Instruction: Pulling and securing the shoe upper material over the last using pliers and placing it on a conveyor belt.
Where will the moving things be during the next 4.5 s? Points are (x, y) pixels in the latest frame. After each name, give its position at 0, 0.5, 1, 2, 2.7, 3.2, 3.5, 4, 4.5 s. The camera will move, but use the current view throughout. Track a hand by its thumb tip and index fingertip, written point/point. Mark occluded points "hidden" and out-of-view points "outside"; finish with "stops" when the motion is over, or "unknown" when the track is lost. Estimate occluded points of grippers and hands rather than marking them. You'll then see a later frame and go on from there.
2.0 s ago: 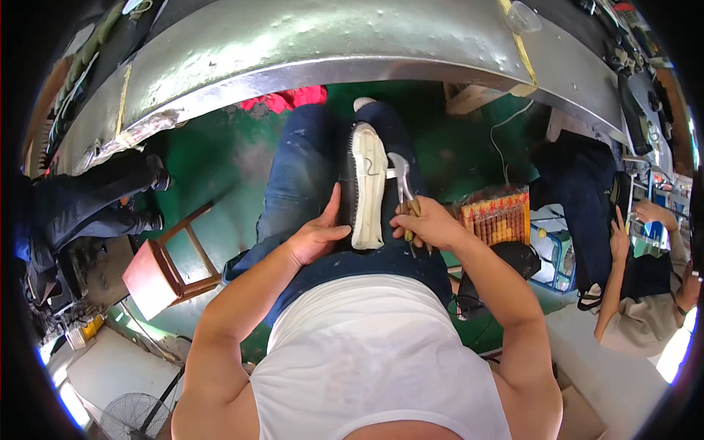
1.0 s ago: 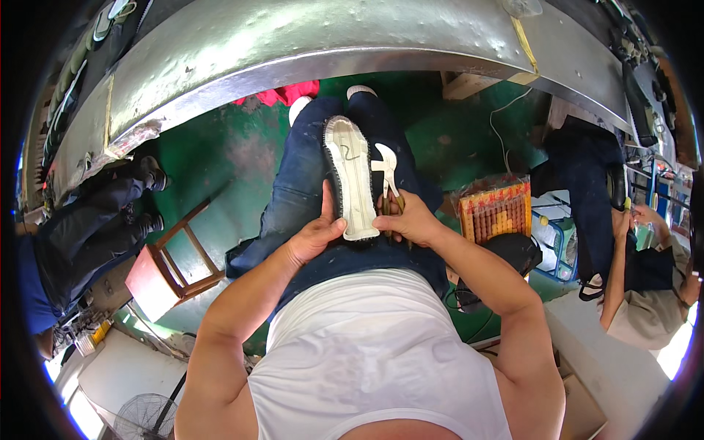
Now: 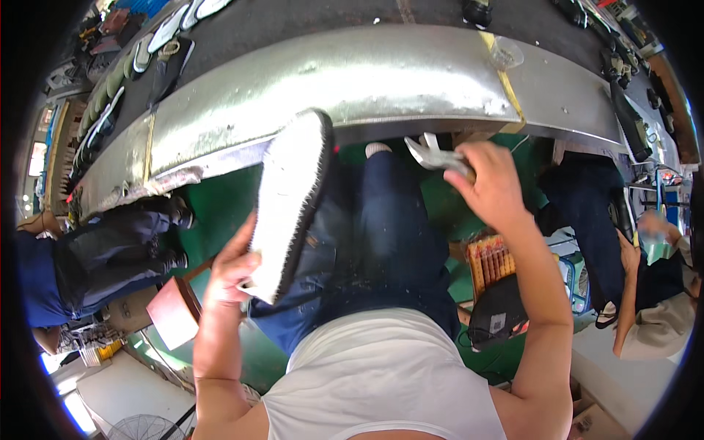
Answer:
metal lasting pliers: (440, 159) (450, 80) (453, 103) (453, 93) (427, 165) (381, 242) (374, 237) (368, 226) (373, 204)
black shoe on last, white insole: (290, 205) outside outside stops
black shoe on last, white insole: hidden hidden outside (235, 22) (209, 118) (344, 242) (344, 242) (345, 237) (345, 231)
black shoe on last, white insole: hidden outside outside (264, 33) (233, 120) (190, 136) stops
left hand: (257, 261)/(269, 207) (369, 4)/outside outside (219, 43)/(202, 65) (260, 66)/(251, 67) (337, 219)/(322, 184) (330, 218)/(328, 189) (331, 214)/(331, 191) (330, 213)/(313, 186)
right hand: (448, 176)/(462, 152) (460, 92)/(472, 76) (468, 112)/(476, 85) (462, 103)/(473, 82) (421, 198)/(423, 191) (393, 269)/(390, 256) (378, 254)/(373, 252) (379, 239)/(383, 229) (370, 232)/(384, 216)

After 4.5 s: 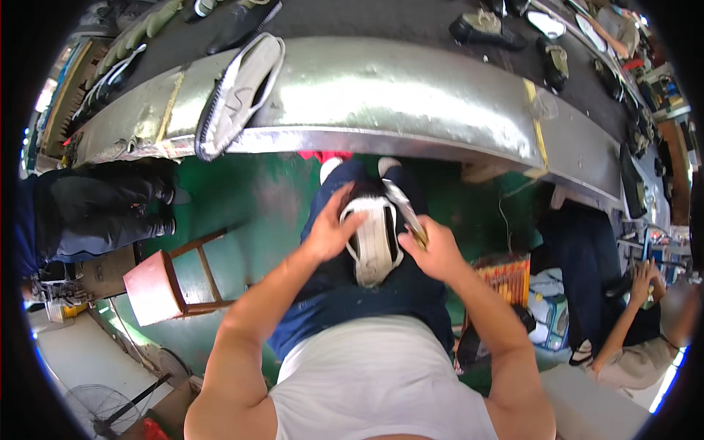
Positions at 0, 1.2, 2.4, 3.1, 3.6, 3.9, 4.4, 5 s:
metal lasting pliers: (407, 214) (420, 205) (398, 268) (413, 243) (408, 221) (407, 259) (449, 247) (416, 257)
black shoe on last, white insole: (372, 234) (382, 236) (393, 238) (398, 235) (397, 234) (391, 240) (395, 229) (385, 240)
left hand: (362, 214)/(349, 183) (384, 250)/(367, 225) (359, 229)/(370, 225) (382, 249)/(383, 219) (389, 255)/(397, 224) (372, 262)/(355, 231) (362, 251)/(363, 189) (368, 256)/(366, 244)
right hand: (400, 240)/(412, 228) (407, 238)/(408, 231) (416, 284)/(417, 271) (425, 259)/(427, 244) (414, 239)/(425, 235) (410, 269)/(417, 262) (443, 262)/(437, 263) (424, 281)/(426, 273)

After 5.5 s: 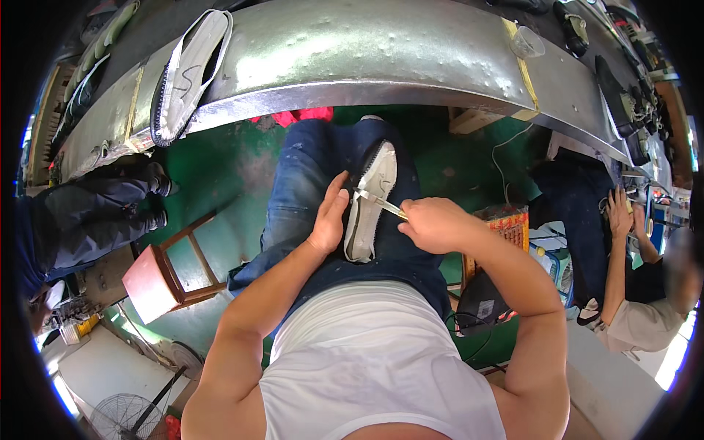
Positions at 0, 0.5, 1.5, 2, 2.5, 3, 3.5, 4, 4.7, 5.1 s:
metal lasting pliers: (385, 205) (384, 199) (391, 167) (397, 212) (374, 237) (387, 254) (397, 200) (397, 208) (397, 227) (412, 223)
left hand: (344, 191)/(345, 174) (363, 192)/(351, 163) (362, 195)/(347, 162) (366, 194)/(356, 167) (362, 194)/(354, 168) (366, 220)/(348, 185) (366, 209)/(349, 179) (346, 229)/(347, 202) (355, 231)/(344, 205) (374, 225)/(336, 204)
right hand: (407, 231)/(416, 222) (405, 218)/(405, 201) (394, 182)/(402, 199) (406, 237)/(416, 233) (392, 251)/(395, 238) (410, 258)/(419, 252) (391, 216)/(402, 221) (396, 234)/(399, 231) (425, 237)/(427, 229) (428, 246)/(434, 250)

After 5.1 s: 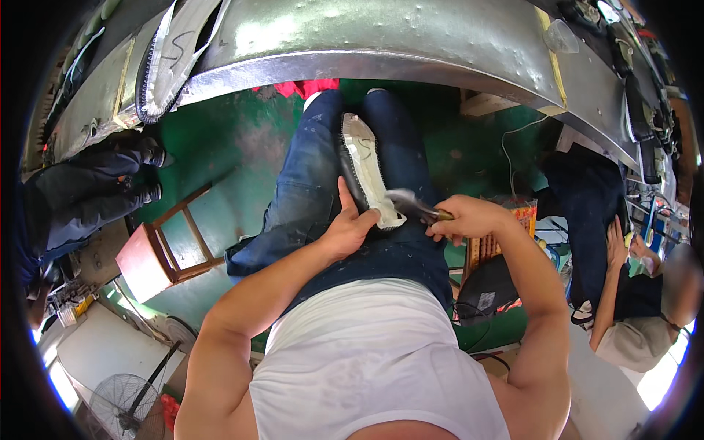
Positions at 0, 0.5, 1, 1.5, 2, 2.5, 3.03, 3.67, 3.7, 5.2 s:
metal lasting pliers: (419, 208) (405, 195) (400, 189) (400, 187) (415, 198) (413, 193) (414, 192) (412, 192) (413, 193) (400, 185)
black shoe on last, white insole: (365, 174) (367, 179) (364, 175) (364, 172) (337, 180) outside outside stops
black shoe on last, white insole: (179, 55) (179, 55) (179, 55) (179, 55) (179, 55) (179, 55) (179, 55) (179, 55) (179, 55) (361, 186)
left hand: (380, 209)/(339, 183) (360, 211)/(365, 179) (364, 211)/(361, 179) (364, 203)/(352, 175) (307, 218)/(320, 186) outside outside outside outside (365, 179)/(364, 115)
right hand: (435, 234)/(441, 237) (390, 224)/(392, 217) (380, 220)/(388, 214) (378, 209)/(382, 210) (415, 186)/(405, 212) (408, 189)/(402, 208) (410, 188)/(405, 207) (408, 188)/(401, 206) (409, 188)/(402, 206) (413, 219)/(410, 194)

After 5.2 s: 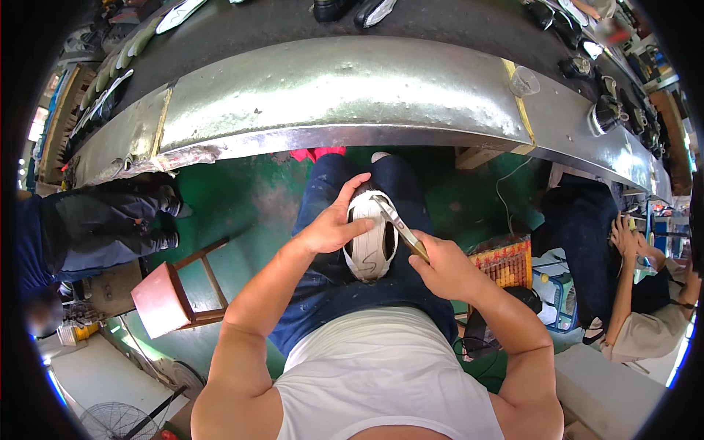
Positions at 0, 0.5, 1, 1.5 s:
left hand: (373, 225)/(369, 174) (363, 210)/(362, 177) (360, 208)/(364, 181) (358, 201)/(360, 180)
right hand: (414, 256)/(410, 237) (404, 253)/(397, 248) (398, 252)/(396, 248) (406, 244)/(411, 235)

